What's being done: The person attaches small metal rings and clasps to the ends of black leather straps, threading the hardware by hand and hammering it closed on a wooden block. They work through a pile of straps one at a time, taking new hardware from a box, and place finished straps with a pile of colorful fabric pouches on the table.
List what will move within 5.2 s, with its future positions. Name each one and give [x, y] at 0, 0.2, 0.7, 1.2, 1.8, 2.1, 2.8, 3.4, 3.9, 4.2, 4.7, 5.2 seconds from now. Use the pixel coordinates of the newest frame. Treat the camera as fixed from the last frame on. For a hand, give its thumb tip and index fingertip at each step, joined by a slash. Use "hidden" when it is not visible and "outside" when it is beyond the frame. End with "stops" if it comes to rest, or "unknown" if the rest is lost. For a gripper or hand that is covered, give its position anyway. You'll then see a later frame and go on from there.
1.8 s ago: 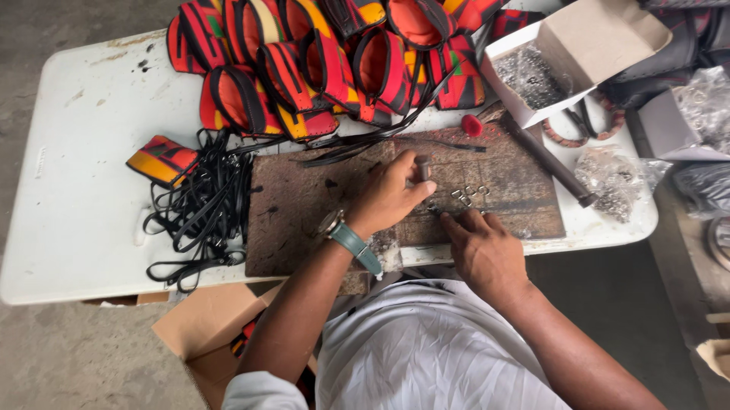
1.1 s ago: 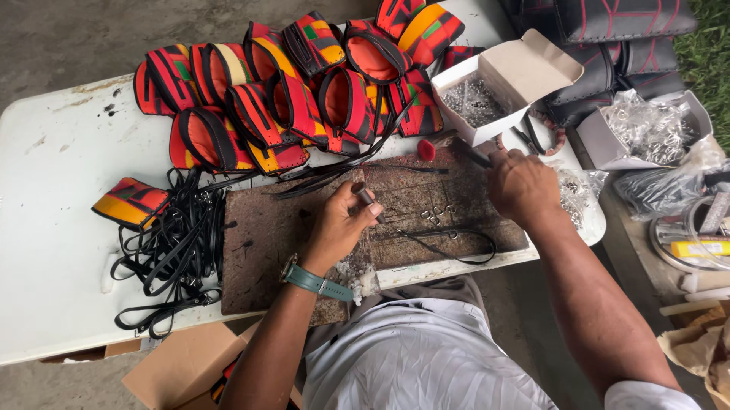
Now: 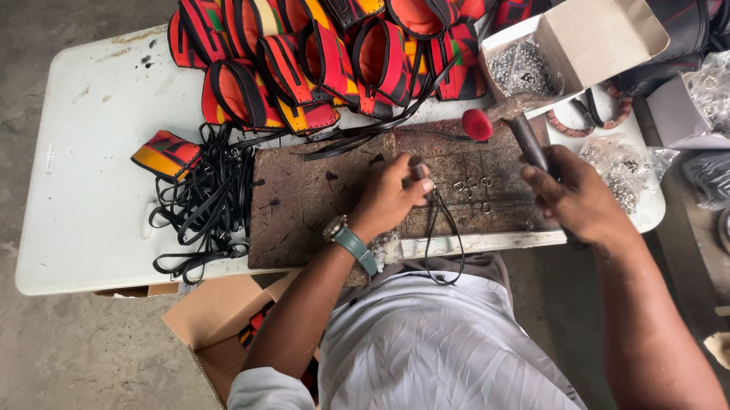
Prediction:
hammer with red-capped head: [525, 139] [518, 132] [499, 137] [500, 139] [515, 154] [515, 154] [515, 154] [515, 154] [515, 154] [504, 141] [596, 106] [557, 139]
metal punch rod: [422, 174] [413, 175] [433, 194] [433, 192] [436, 174] [430, 176] [429, 176] [428, 175] [427, 180] [433, 188] [441, 195] [441, 195]
black leather strap: [444, 237] [442, 236] [440, 246] [452, 248] [449, 189] [445, 208] [447, 207] [437, 207] [462, 247] [466, 247] stops
left hand: [430, 183]/[424, 175] [420, 185]/[419, 180] [424, 197]/[429, 193] [426, 203]/[437, 197] [430, 181]/[428, 181] [427, 190]/[413, 197] [438, 189]/[430, 188] [435, 191]/[434, 179] [437, 198]/[427, 181] [438, 203]/[432, 192] [439, 209]/[439, 196] [440, 208]/[437, 197]
right hand: [521, 177]/[524, 169] [521, 164]/[530, 153] [506, 168]/[511, 131] [506, 169]/[519, 140] [462, 203]/[455, 190] [446, 240]/[438, 210] [447, 239]/[440, 211] [445, 247]/[438, 211] [470, 228]/[471, 201] [516, 166]/[532, 155] [560, 137]/[591, 127] [644, 137]/[645, 109]

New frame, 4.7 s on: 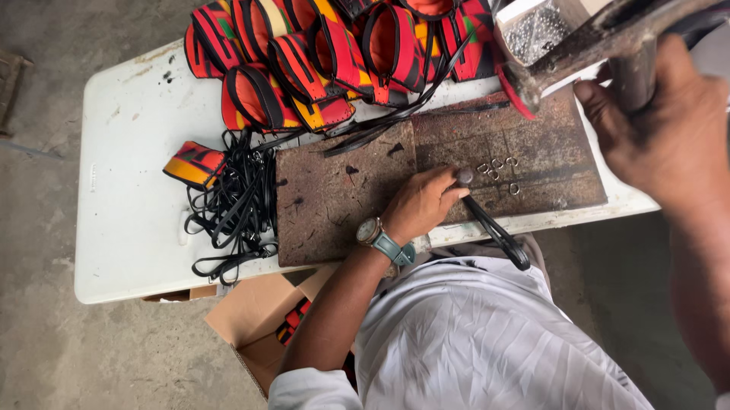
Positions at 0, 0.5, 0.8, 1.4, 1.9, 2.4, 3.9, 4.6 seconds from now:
hammer with red-capped head: [627, 66] [587, 106] [569, 124] [522, 138] [531, 148] stops
metal punch rod: [464, 178] [465, 178] [464, 175] [460, 175] [414, 155] [413, 155] [425, 140] [426, 140]
black leather strap: [497, 231] [498, 234] [499, 233] [503, 227] [494, 215] outside outside outside
left hand: [464, 193]/[463, 179] [465, 192]/[461, 181] [462, 188]/[461, 174] [464, 188]/[458, 180] [434, 162]/[431, 159] [427, 160]/[423, 158] [438, 156]/[418, 155] [440, 157]/[419, 154]
right hand: [589, 104]/[623, 89] [686, 93]/[685, 62] [583, 150]/[593, 127] [531, 163]/[525, 127] [491, 220]/[488, 206] outside outside outside

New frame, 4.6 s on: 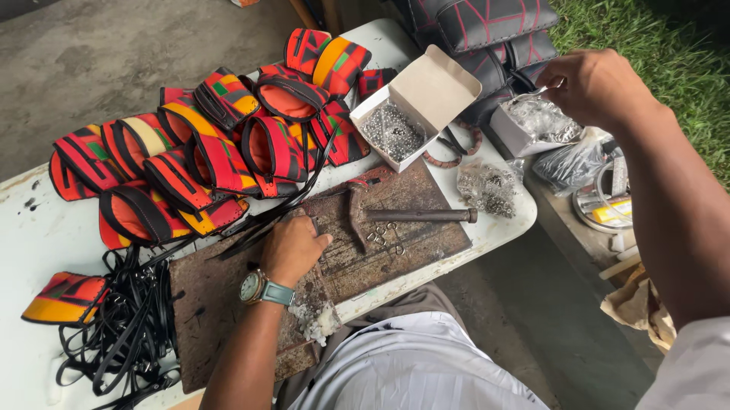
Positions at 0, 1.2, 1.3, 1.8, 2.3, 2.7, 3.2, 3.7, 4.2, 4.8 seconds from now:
metal punch rod: [315, 225] [315, 245] [315, 245] [315, 245] hidden hidden hidden hidden hidden hidden
black leather strap: [532, 93] [557, 101] stops
black leather strap: hidden [316, 159] [325, 170] [349, 175] [347, 184] [339, 200] [363, 197] [373, 228] [350, 197] [350, 195]
left hand: [331, 237]/[313, 238] [322, 183]/[324, 179] [314, 176]/[317, 171] [303, 172]/[317, 160] [360, 219]/[351, 207] [359, 222]/[362, 218] [369, 201]/[366, 195] [366, 194]/[355, 201] [369, 210]/[371, 206] [361, 215]/[368, 198]
right hand: [545, 93]/[541, 82] [488, 183]/[486, 178] [493, 182]/[488, 179] [436, 179]/[424, 170] [377, 227]/[370, 221] [383, 240]/[381, 233] [396, 230]/[386, 229] [394, 229]/[382, 226] [390, 230]/[393, 222] [393, 232]/[395, 224]

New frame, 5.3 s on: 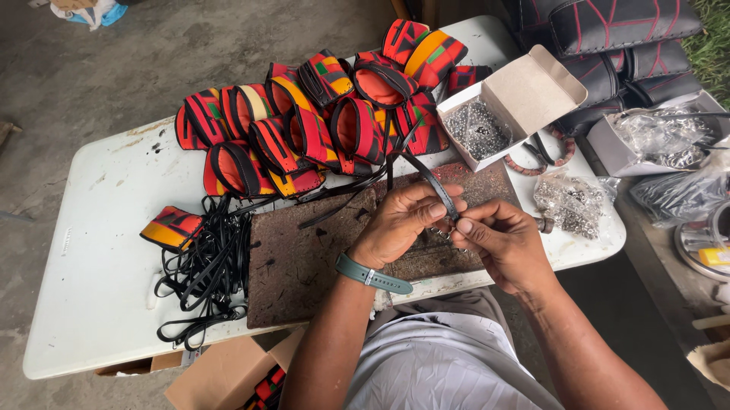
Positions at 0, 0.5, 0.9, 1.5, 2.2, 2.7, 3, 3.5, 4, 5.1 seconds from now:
black leather strap: [431, 181] [419, 177] [422, 178] [430, 184] [423, 195] [403, 181] [418, 169] [409, 163] [431, 192] [379, 181]
left hand: [441, 209]/[455, 194] [439, 190]/[435, 196] [440, 190]/[440, 199] [450, 198]/[452, 207] [454, 199]/[444, 210] [441, 190]/[440, 189] [447, 176]/[443, 179] [440, 183]/[440, 180] [435, 191]/[432, 179] [351, 188]/[344, 188]
right hand: [469, 224]/[466, 220] [473, 215]/[471, 213] [464, 228]/[462, 222] [474, 224]/[470, 223] [463, 228]/[460, 213] [456, 207]/[463, 197] [461, 197]/[456, 187] [456, 202]/[455, 193] [448, 185]/[444, 181] [476, 196]/[468, 195]

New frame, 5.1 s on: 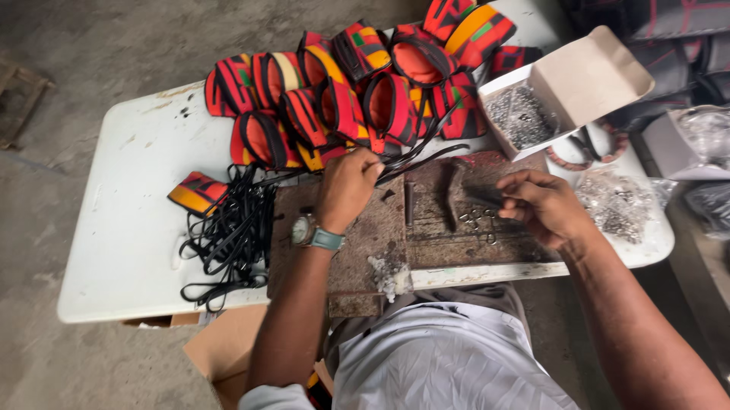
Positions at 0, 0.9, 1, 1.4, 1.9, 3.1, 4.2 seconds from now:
black leather strap: [411, 163] [484, 116] [500, 118] [497, 164] [470, 142] [489, 257] [471, 210]
left hand: [381, 168]/[374, 167] [459, 152]/[463, 157] [452, 189]/[457, 196] [463, 203]/[472, 197] [469, 176]/[469, 169] [470, 187]/[479, 180] [463, 178]/[459, 179]
right hand: [513, 187]/[503, 186] [515, 71]/[516, 92] [558, 28]/[555, 51] [556, 74]/[557, 81] [477, 200]/[471, 205] [491, 218]/[504, 208] [500, 212]/[500, 207]

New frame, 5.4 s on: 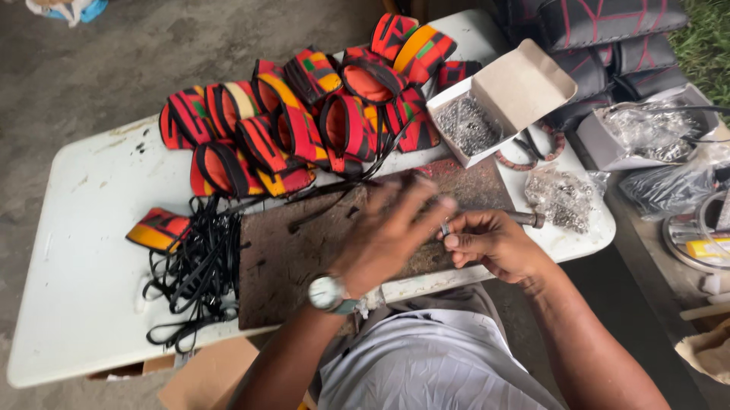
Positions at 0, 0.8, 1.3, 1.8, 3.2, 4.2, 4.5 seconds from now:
black leather strap: [445, 230] [486, 155] [510, 190] [528, 192] [510, 207] [545, 190] [545, 188]
small metal fastener: hidden hidden [451, 222] [457, 240] [460, 206] [469, 205] [467, 207]
left hand: [414, 230]/[438, 204] [459, 219]/[458, 223] [459, 249]/[451, 242] [459, 239]/[456, 235] [459, 214]/[452, 208] [461, 207]/[461, 200] [460, 214]/[456, 204]
right hand: [454, 240]/[451, 240] [473, 203]/[468, 199] [493, 217]/[492, 215] [508, 211]/[509, 208] [470, 211]/[476, 205] [478, 209]/[486, 202] [481, 208]/[486, 199]

